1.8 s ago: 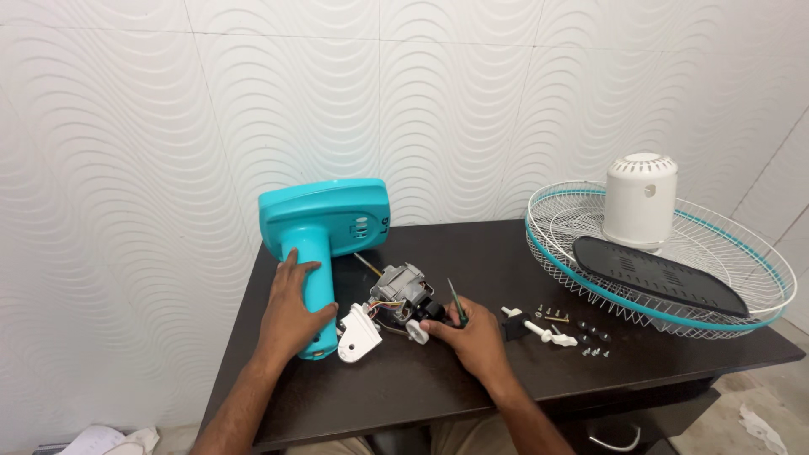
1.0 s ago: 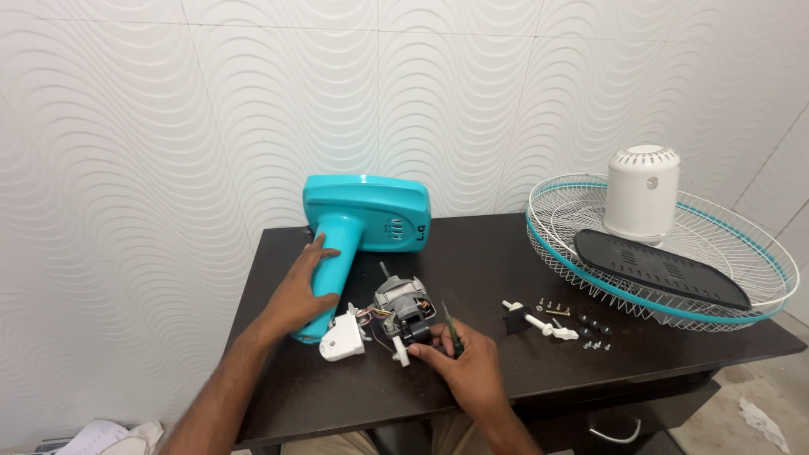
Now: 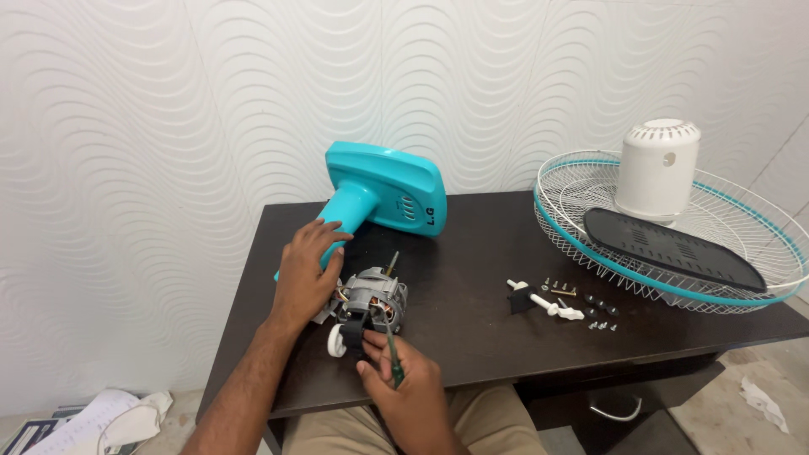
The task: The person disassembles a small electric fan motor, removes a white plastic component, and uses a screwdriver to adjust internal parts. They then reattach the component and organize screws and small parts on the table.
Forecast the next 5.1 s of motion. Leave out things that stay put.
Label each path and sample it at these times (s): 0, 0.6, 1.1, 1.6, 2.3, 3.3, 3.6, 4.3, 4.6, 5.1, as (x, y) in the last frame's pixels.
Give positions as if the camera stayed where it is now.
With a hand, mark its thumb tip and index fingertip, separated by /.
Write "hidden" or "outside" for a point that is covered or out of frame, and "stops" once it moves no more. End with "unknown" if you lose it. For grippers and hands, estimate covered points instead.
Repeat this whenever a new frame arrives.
turquoise fan base with stand: (365, 202) (354, 205) (367, 215) (420, 203) stops
grey metal fan motor: (373, 303) (362, 311) (362, 311) (369, 302) (370, 301) (367, 293) (360, 280) (336, 258) stops
green screwdriver: (393, 354) (468, 230) (457, 228) (484, 223) hidden hidden (508, 269) (452, 261) (520, 223) (498, 225)
white plastic neck bracket: hidden hidden hidden (300, 303) (309, 291) (325, 268) (324, 254) (324, 234) stops
left hand: (340, 251)/(348, 236) (331, 265)/(317, 239) (329, 262)/(322, 250) (370, 335)/(341, 282) (360, 331)/(346, 274) (346, 317)/(345, 267) (338, 303)/(338, 254) (312, 272)/(293, 244) stops
right hand: (359, 362)/(381, 372) (430, 241)/(461, 211) (424, 242)/(461, 250) (464, 217)/(450, 232) (430, 221)/(436, 213) (474, 265)/(498, 251) (470, 271)/(483, 261) (438, 266)/(446, 245) (498, 237)/(502, 228) (478, 253)/(498, 243)

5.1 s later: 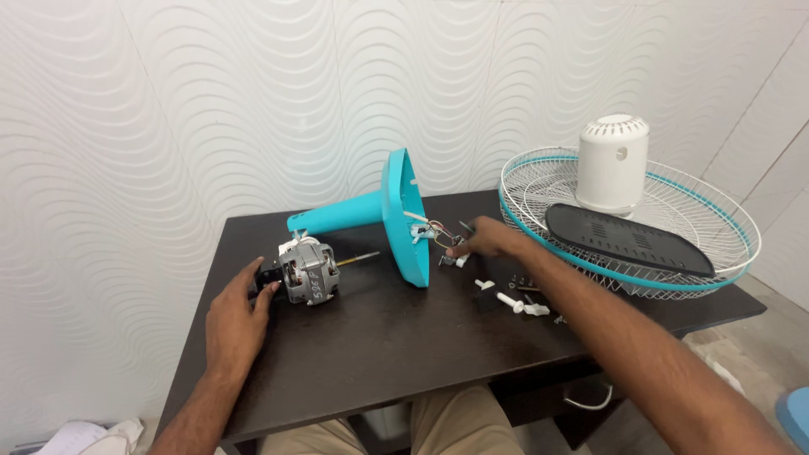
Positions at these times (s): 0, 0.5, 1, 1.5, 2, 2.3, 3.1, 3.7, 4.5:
green screwdriver: (468, 229) (478, 227) (486, 226) (476, 229) (498, 230) (403, 314) (408, 270) (338, 312) (317, 310)
white plastic neck bracket: (289, 246) (289, 246) (289, 246) (289, 246) (289, 246) (289, 246) (281, 252) (274, 252) (257, 262)
switch block with white buttons: (455, 259) (454, 257) (453, 244) (447, 254) (438, 258) stops
left hand: (275, 285)/(258, 259) (275, 283)/(257, 260) (274, 283)/(257, 262) (275, 285)/(257, 261) (259, 278)/(246, 271) (264, 280)/(254, 272) (266, 278)/(256, 277) (268, 273)/(268, 267) (272, 273)/(278, 277)
right hand: (449, 257)/(469, 246) (456, 249)/(468, 232) (466, 237)/(475, 245) (460, 243)/(465, 246) (476, 240)/(477, 253) (394, 326)/(384, 294) (397, 280)/(396, 253) (327, 317)/(324, 301) (307, 314)/(309, 298)

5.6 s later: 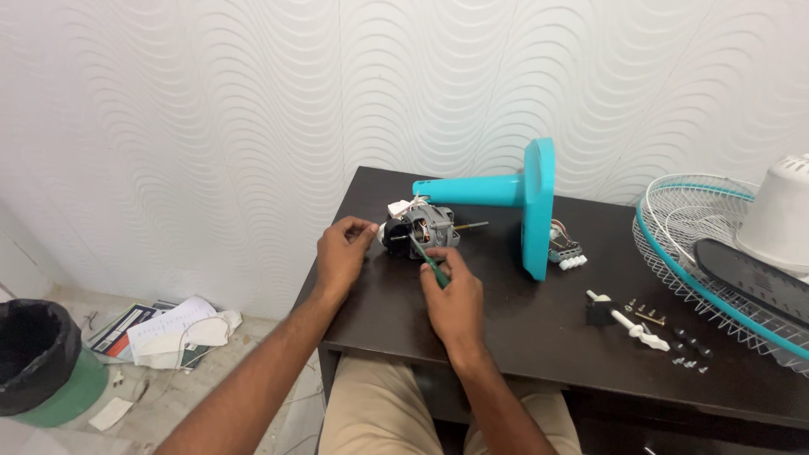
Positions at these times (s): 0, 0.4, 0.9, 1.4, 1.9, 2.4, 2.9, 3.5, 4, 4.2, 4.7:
green screwdriver: (431, 263) (465, 233) (447, 201) (475, 200) (475, 210) (453, 256) (447, 254) (468, 251) (473, 254) (471, 246) (466, 244)
left hand: (374, 229)/(372, 233) (367, 231)/(366, 229) (379, 228)/(379, 229) (375, 227)/(373, 226) (405, 239)/(390, 205) (433, 250)/(419, 206) stops
right hand: (425, 265)/(429, 254) (450, 244)/(447, 228) (423, 270)/(437, 206) (450, 226)/(459, 211) (477, 225)/(477, 204) (447, 261)/(447, 238) (440, 252)/(440, 232) (464, 256)/(460, 239) (469, 258)/(472, 241) (466, 246)/(467, 235) (461, 241)/(461, 229)

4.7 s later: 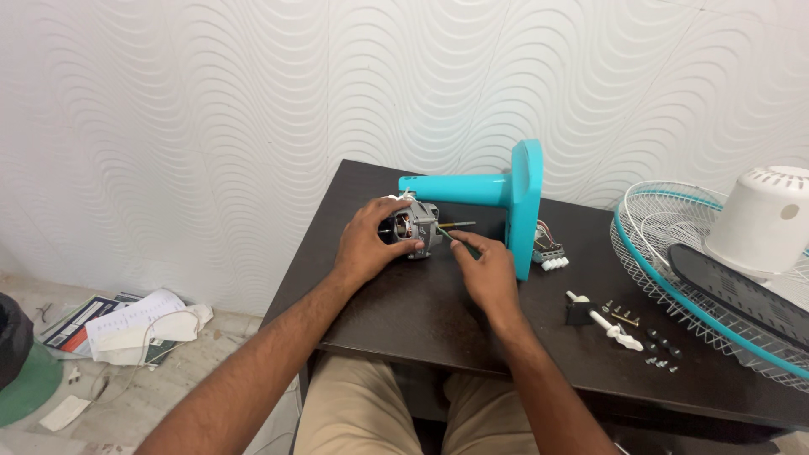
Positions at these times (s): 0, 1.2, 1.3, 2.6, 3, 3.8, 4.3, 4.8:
grey metal fan motor: (413, 229) (411, 230) (412, 230) (416, 226) (419, 227) (419, 227) (426, 228) (431, 228)
green screwdriver: (458, 241) (456, 242) (457, 242) (464, 255) (429, 253) (435, 259) (494, 300) (509, 308)
left hand: (421, 248)/(407, 203) (414, 250)/(405, 207) (415, 249)/(405, 207) (402, 255)/(396, 201) (388, 229)/(389, 216) (389, 227)/(385, 215) (396, 231)/(391, 217) (397, 227)/(383, 219)
right hand: (453, 239)/(453, 227) (461, 244)/(455, 238) (460, 243)/(453, 237) (453, 259)/(454, 238) (423, 257)/(423, 245) (429, 261)/(429, 251) (487, 311)/(488, 297) (497, 326)/(505, 300)

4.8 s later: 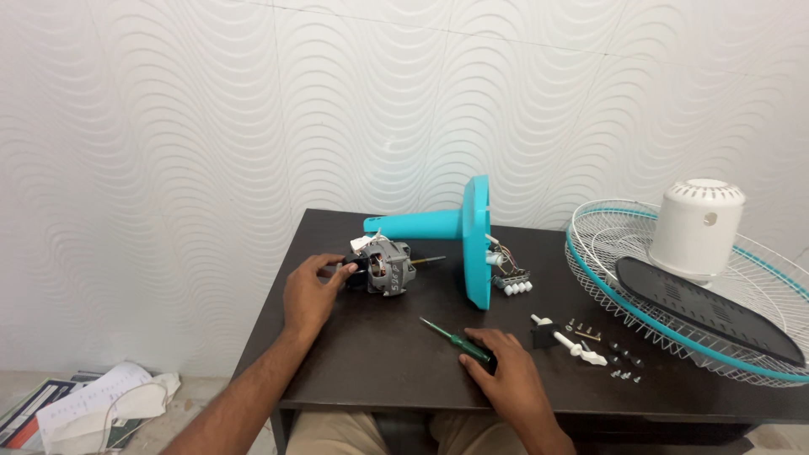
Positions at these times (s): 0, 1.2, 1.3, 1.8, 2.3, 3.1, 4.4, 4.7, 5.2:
white gear shaft with black cover: (551, 335) (551, 335) (551, 335) (551, 335) (551, 334) (550, 333) (531, 342) (507, 334) (463, 324)
left hand: (354, 267)/(340, 260) (499, 343)/(496, 331) (518, 352)/(514, 336) (540, 340)/(529, 318) (538, 343)/(527, 329) (541, 340)/(535, 322) (523, 373)/(520, 366) (490, 363)/(494, 352) (442, 350)/(439, 339)
right hand: (461, 355)/(467, 328) (607, 397)/(611, 384) (605, 399)/(610, 382) (571, 366)/(593, 345) (561, 358)/(574, 342) (561, 359)/(569, 345) (551, 367)/(527, 367) (538, 369)/(526, 359) (494, 363)/(486, 361)

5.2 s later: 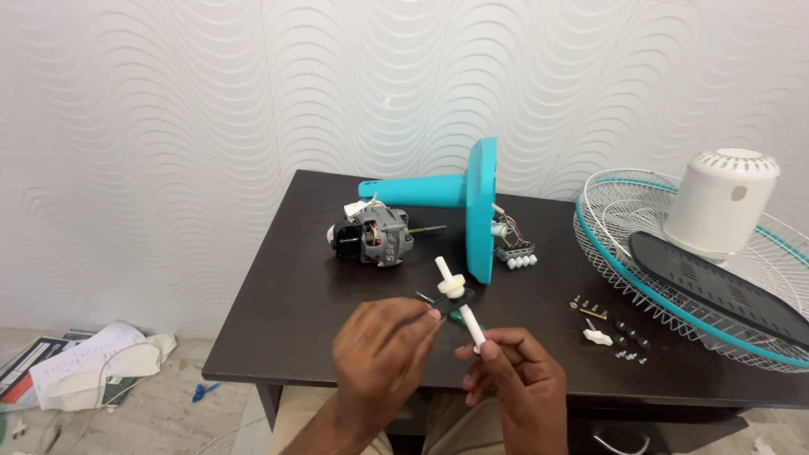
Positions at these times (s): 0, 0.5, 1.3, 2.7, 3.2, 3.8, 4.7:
white plastic neck bracket: (355, 210) (355, 210) (355, 210) (355, 210) (355, 210) (355, 210) (334, 211)
white gear shaft with black cover: (458, 300) (380, 281) (355, 256) (346, 251) (343, 249) (346, 241) (361, 247)
left hand: (435, 327)/(432, 316) (365, 289)/(359, 281) (338, 272)/(335, 262) (339, 276)/(334, 273) (328, 266)/(329, 261) (328, 228)/(332, 221) (332, 237)/(344, 238)
right hand: (488, 339)/(480, 337) (409, 319)/(414, 304) (375, 285)/(377, 273) (356, 280)/(359, 264) (358, 276)/(361, 256) (361, 268)/(366, 253) (391, 260)/(396, 249)

